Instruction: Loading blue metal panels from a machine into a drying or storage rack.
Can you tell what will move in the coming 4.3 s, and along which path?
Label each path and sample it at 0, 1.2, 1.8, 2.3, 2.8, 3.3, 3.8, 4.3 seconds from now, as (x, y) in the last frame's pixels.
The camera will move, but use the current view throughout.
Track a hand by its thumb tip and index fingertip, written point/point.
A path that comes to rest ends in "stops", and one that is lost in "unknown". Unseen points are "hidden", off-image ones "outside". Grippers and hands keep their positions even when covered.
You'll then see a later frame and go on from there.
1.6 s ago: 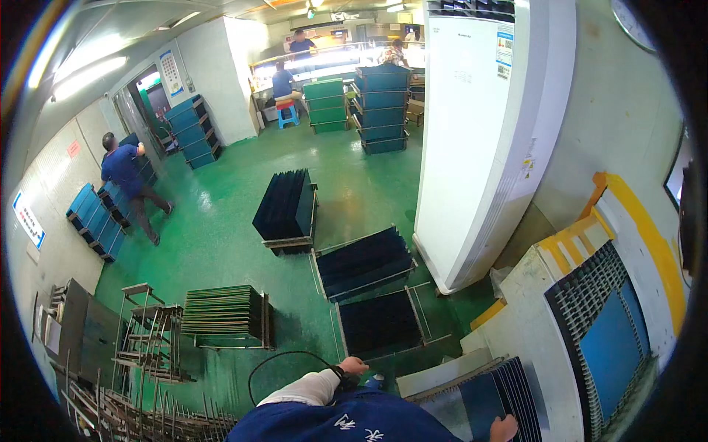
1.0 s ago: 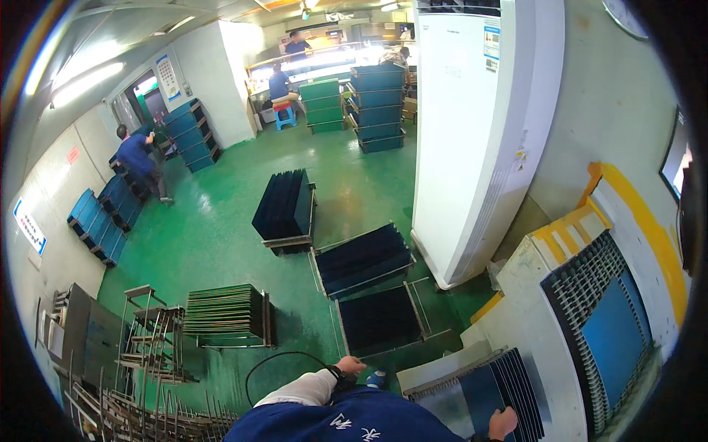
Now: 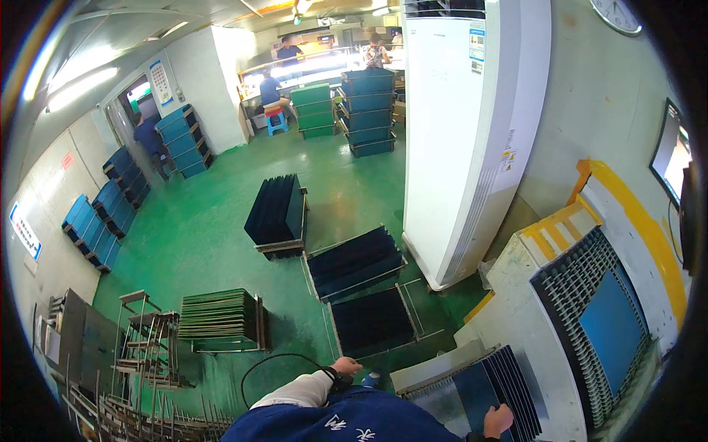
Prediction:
left hand: (363, 366)/(357, 370) (362, 366)/(357, 369) (361, 366)/(356, 369) (361, 367)/(356, 370) (361, 368)/(356, 370) (362, 377)/(357, 376) (363, 389)/(362, 387) (362, 391)/(352, 394)

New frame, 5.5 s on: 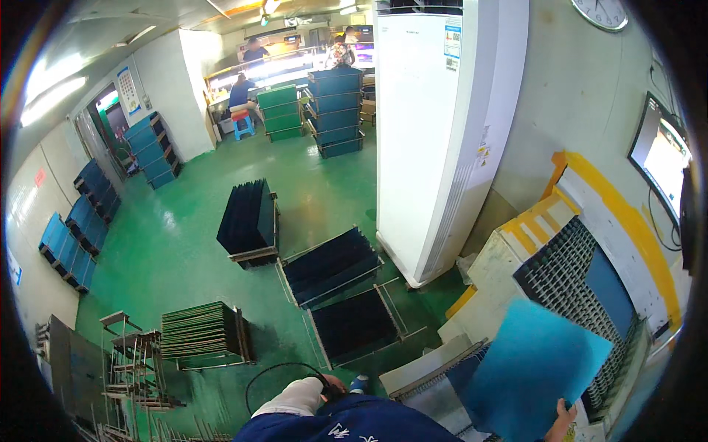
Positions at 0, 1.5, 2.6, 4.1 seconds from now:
blue metal panel: (535, 370) (590, 342) (599, 319) (599, 319)
left hand: (348, 394)/(352, 397) (328, 371)/(333, 371) (343, 371)/(340, 373) (345, 379)/(344, 382)
right hand: (564, 399)/(559, 399) (564, 373)/(556, 376) (566, 361)/(557, 359) (489, 407)/(497, 405)

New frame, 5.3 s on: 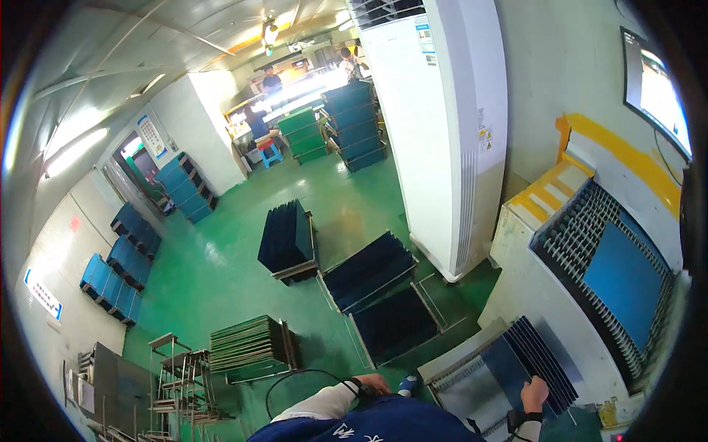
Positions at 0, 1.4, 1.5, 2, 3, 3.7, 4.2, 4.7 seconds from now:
left hand: (386, 394)/(388, 393) (380, 364)/(378, 367) (379, 365)/(378, 367) (380, 366)/(378, 369) (385, 366)/(383, 368) stops

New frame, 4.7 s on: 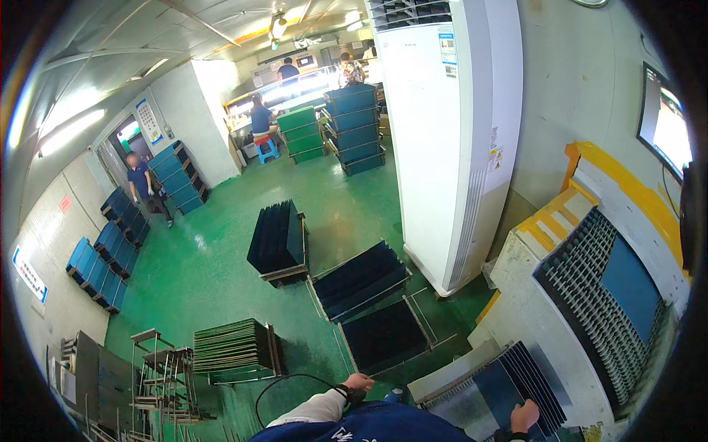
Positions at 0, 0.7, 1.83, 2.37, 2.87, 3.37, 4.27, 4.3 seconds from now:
blue metal panel: (498, 391) (498, 391) (519, 393) (574, 373) (598, 368) (596, 356) (612, 335) (612, 334)
right hand: (518, 408)/(525, 407) (519, 409)/(525, 408) (556, 408)/(565, 401) (589, 416)/(592, 409) (582, 415)/(586, 408) (585, 399)/(584, 389) (588, 366)/(580, 369) (588, 365)/(580, 369)

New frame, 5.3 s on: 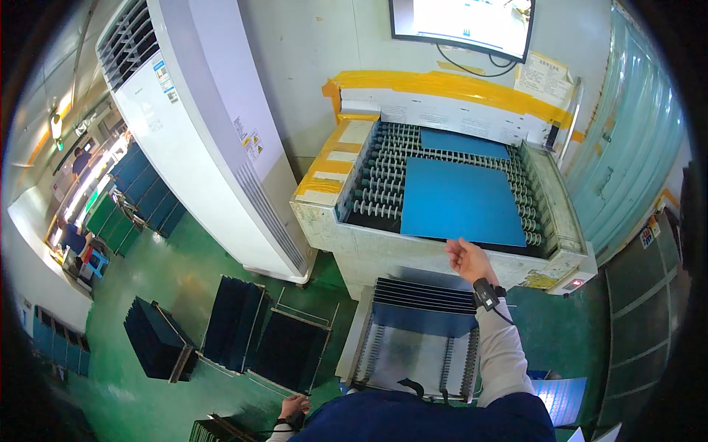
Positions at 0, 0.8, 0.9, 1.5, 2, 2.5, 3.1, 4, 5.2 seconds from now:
right hand: (462, 239)/(453, 243) (444, 304)/(444, 303) (443, 310)/(443, 306) (439, 326)/(441, 314) (437, 321)/(440, 313) stops

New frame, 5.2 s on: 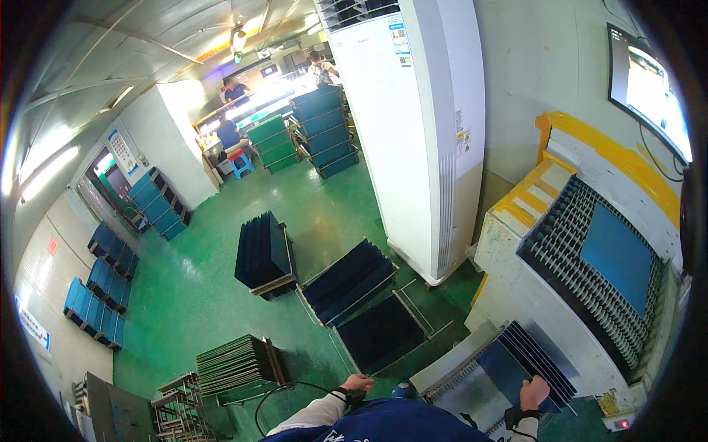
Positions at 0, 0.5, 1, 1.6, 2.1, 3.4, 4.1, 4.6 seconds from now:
blue metal panel: (506, 373) (506, 374) (506, 374) (507, 374) (506, 373) (516, 371) (580, 337) (597, 328)
right hand: (526, 383)/(532, 384) (526, 384)/(533, 384) (526, 383)/(533, 384) (526, 384)/(533, 384) (526, 384)/(532, 384) (540, 380)/(547, 379) (597, 379)/(594, 377) (597, 373)/(589, 374)

